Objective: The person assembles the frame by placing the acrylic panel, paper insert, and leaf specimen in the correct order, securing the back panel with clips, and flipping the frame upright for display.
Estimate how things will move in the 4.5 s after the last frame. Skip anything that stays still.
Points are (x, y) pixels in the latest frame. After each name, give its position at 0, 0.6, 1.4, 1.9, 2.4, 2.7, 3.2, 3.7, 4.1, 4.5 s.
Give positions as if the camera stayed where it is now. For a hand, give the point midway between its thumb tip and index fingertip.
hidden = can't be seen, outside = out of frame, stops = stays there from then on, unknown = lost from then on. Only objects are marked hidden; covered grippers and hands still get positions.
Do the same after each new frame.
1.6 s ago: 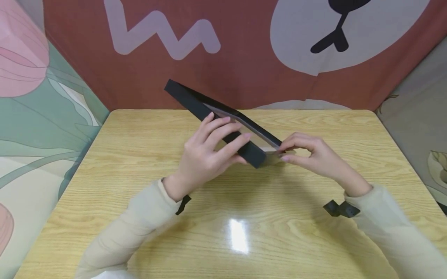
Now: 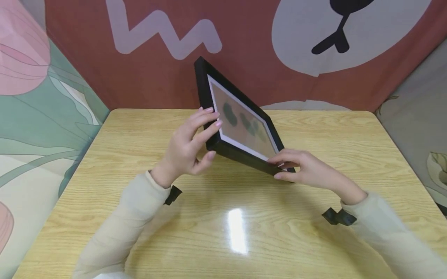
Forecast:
left hand: (220, 135) (212, 132) (204, 123) (196, 117) (210, 132) (213, 134) (206, 126) (193, 113) (187, 109) (191, 106)
right hand: (273, 171) (268, 170) (263, 177) (258, 179) (295, 125) (296, 124) (297, 135) (290, 138) (285, 135) (290, 140)

